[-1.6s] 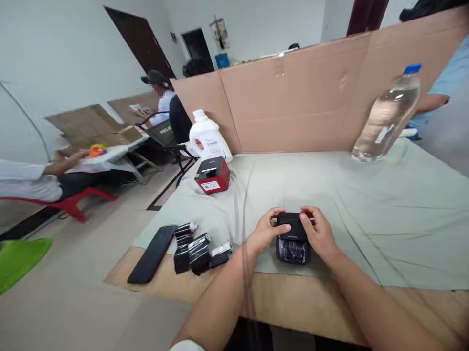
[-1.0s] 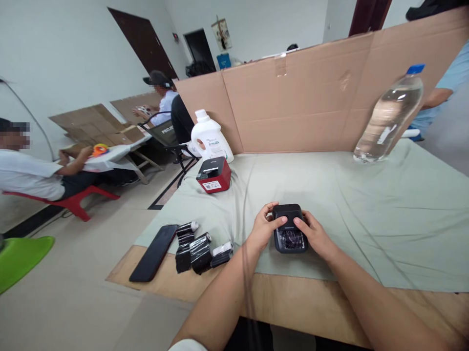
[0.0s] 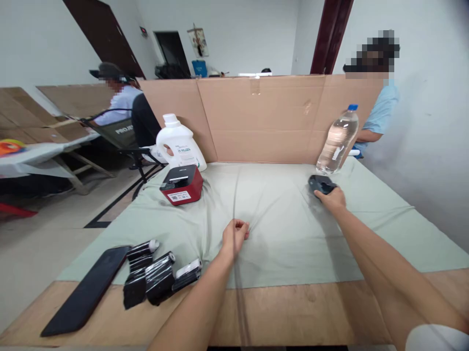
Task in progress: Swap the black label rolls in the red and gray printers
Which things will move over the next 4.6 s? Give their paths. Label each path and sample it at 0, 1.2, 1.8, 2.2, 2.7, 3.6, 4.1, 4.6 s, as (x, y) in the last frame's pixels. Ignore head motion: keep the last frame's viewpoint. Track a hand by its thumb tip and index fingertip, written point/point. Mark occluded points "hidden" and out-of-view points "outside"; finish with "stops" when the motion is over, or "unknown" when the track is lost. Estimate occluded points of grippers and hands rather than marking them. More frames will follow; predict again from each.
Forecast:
gray portable printer: (321, 185) (339, 190) stops
red and black printer: (182, 184) (185, 184) (240, 201) (263, 232) (262, 237) (262, 244) stops
left hand: (249, 223)/(245, 225) (198, 182)/(174, 179) (240, 207)/(224, 195) (277, 253)/(254, 233) (230, 232)/(240, 218) (241, 249)/(243, 223) (263, 229)/(267, 222) (266, 237)/(272, 225)
right hand: (315, 190)/(330, 185) (288, 238)/(289, 225) (287, 239)/(288, 226) (283, 246)/(281, 225) (285, 249)/(281, 224) (285, 265)/(285, 229) (295, 234)/(291, 222) (298, 230)/(294, 220)

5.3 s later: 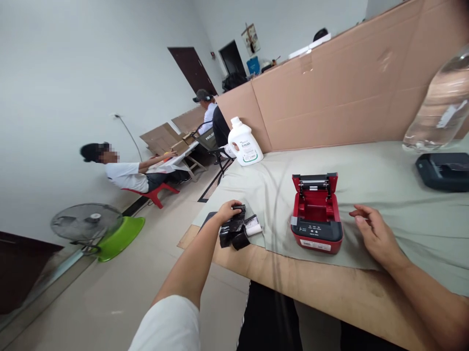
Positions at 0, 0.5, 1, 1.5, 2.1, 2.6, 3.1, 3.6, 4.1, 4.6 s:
red and black printer: (317, 222) (317, 222) (317, 222) (317, 222) (317, 222) (317, 220) (317, 216) (317, 216) (317, 219) (312, 214)
black label roll with white core: (227, 218) (227, 220) (240, 265) (322, 211) (319, 212) (320, 210) hidden hidden hidden hidden
left hand: (240, 211)/(242, 205) (227, 227)/(234, 215) (233, 273)/(258, 256) (318, 213)/(332, 213) (318, 216)/(325, 208) (311, 187)/(319, 181) (304, 218)/(313, 213) (298, 223)/(305, 212) (290, 222)/(294, 202) (292, 210)/(293, 197)
right hand: (357, 216)/(353, 207) (358, 215)/(354, 206) (358, 215)/(353, 207) (360, 215)/(354, 208) (359, 218)/(355, 206) (330, 248)/(321, 233) (329, 248)/(324, 226) (326, 245)/(329, 217) (343, 225)/(336, 214) (337, 234)/(329, 217)

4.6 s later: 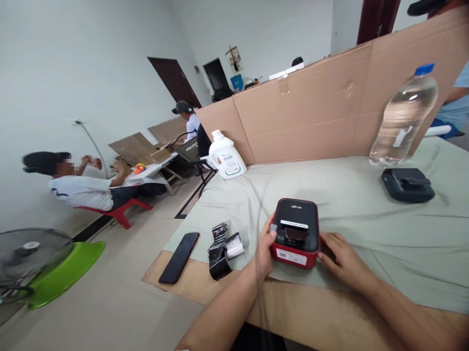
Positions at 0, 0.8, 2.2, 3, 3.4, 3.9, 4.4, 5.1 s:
gray portable printer: (407, 185) (407, 185) (396, 182) (292, 230) (296, 230) (299, 230) (304, 238) (302, 245)
red and black printer: (295, 232) hidden (227, 188) stops
right hand: (321, 252)/(312, 234) (317, 257)/(309, 244) (385, 191)/(407, 180) (305, 218)/(311, 204) (300, 226)/(307, 209) (303, 226)/(306, 209) (316, 213)/(313, 217) (309, 217)/(312, 224)

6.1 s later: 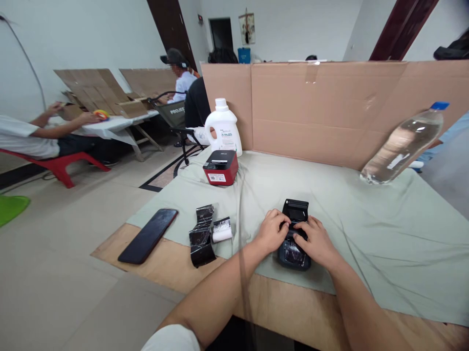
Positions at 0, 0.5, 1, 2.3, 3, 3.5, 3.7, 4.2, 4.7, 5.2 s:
gray portable printer: (293, 244) (295, 244) (296, 245) (297, 245) (300, 246) (301, 246) stops
black label roll with white end strip: (221, 230) (221, 230) (221, 230) (222, 231) (296, 222) (300, 231) (301, 234) (299, 233) (302, 235) hidden
thin black label roll: (292, 230) (295, 231) (297, 230) (172, 250) stops
left hand: (285, 223)/(291, 224) (290, 233)/(294, 232) (295, 234)/(297, 224) (212, 225)/(218, 211) (288, 218)/(302, 214) (295, 227)/(307, 224) (295, 237)/(305, 230) (295, 233)/(299, 233) (299, 235)/(301, 234) (299, 262)/(308, 258)
right hand: (295, 233)/(294, 229) (297, 234)/(293, 229) (297, 231)/(298, 226) (306, 218)/(301, 216) (315, 215)/(301, 216) (314, 215)/(300, 217) (314, 215)/(300, 217) (314, 215)/(300, 217) (314, 215)/(300, 217) (314, 216)/(308, 218)

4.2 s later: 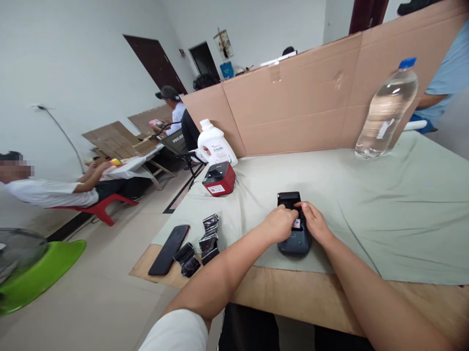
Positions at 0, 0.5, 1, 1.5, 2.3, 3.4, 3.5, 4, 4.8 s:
gray portable printer: (294, 234) (295, 234) (292, 233) (292, 235) (289, 223) (284, 219) (284, 219) (290, 201) (381, 173)
left hand: (290, 223)/(295, 222) (293, 224)/(295, 223) (295, 249)/(302, 244) (286, 222)/(282, 216) (283, 222)/(282, 214) (278, 216)/(277, 213) (278, 215)/(275, 213) (275, 211)/(274, 215) (286, 223)/(282, 221)
right hand: (303, 203)/(294, 207) (303, 203)/(294, 208) (301, 204)/(300, 206) (289, 218)/(289, 210) (290, 214)/(293, 203) (287, 214)/(291, 204) (287, 215)/(291, 202) (290, 216)/(305, 190) (337, 209)/(351, 194)

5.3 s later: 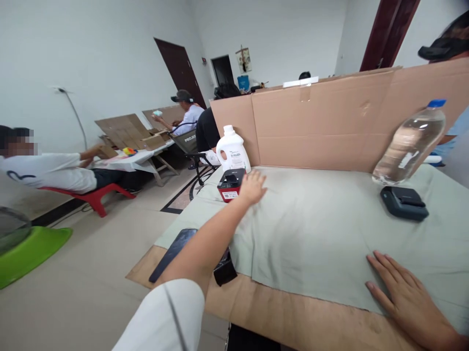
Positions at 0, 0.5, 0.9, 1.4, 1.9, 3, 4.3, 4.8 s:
red and black printer: (232, 184) (235, 184) (266, 192) (315, 243) (310, 244) stops
black label roll with white core: hidden hidden hidden hidden hidden hidden (316, 233) (199, 235)
left hand: (269, 191)/(268, 183) (247, 186)/(232, 181) (275, 193)/(262, 187) (331, 280)/(309, 250) (291, 231)/(290, 216) (292, 245)/(289, 220) (314, 243)/(322, 235) (204, 235)/(209, 225)
right hand: (368, 285)/(366, 258) (368, 283)/(365, 258) (368, 281)/(365, 258) (367, 279)/(365, 259) (366, 269)/(360, 250) (344, 238)/(331, 219) (346, 232)/(326, 224) (343, 231)/(327, 225)

